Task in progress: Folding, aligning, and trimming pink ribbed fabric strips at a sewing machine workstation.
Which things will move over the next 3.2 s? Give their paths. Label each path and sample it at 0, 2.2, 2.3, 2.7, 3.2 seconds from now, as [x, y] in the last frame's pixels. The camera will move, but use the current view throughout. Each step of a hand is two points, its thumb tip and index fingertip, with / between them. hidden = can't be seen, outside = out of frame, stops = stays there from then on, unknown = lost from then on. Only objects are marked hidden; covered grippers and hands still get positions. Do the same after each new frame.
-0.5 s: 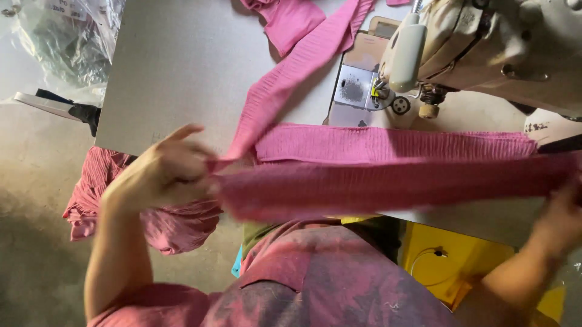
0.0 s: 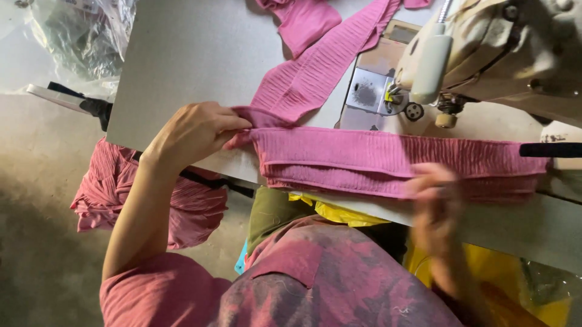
pink ribbed fabric strip: [391, 153] [404, 162] [400, 159] [410, 161] [399, 162]
pink ribbed fabric strip: [314, 68] [210, 52] [208, 52] [208, 64] [203, 59]
dark thread snips: hidden hidden [558, 162] [317, 148] [316, 131]
left hand: [236, 132]/[245, 131] [221, 141]/[220, 130] [229, 140]/[230, 129] [288, 155]/[280, 145] [253, 137]/[251, 134]

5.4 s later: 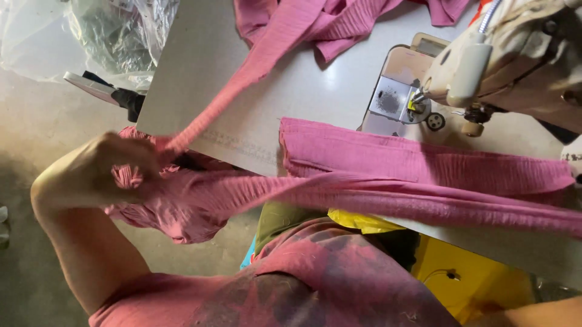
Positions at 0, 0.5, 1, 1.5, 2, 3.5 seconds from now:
pink ribbed fabric strip: [391, 198] [407, 245] [418, 169] [411, 165] [414, 162] [418, 165]
pink ribbed fabric strip: [268, 50] [282, 64] [298, 51] [299, 43] [294, 51] [294, 51]
dark thread snips: hidden hidden hidden [417, 154] [426, 148] [430, 185]
left hand: [169, 182]/[167, 182] [198, 218]/[194, 220] [263, 148]/[257, 151] [299, 147]/[293, 134] [309, 141]/[305, 123] [353, 224]/[349, 222]

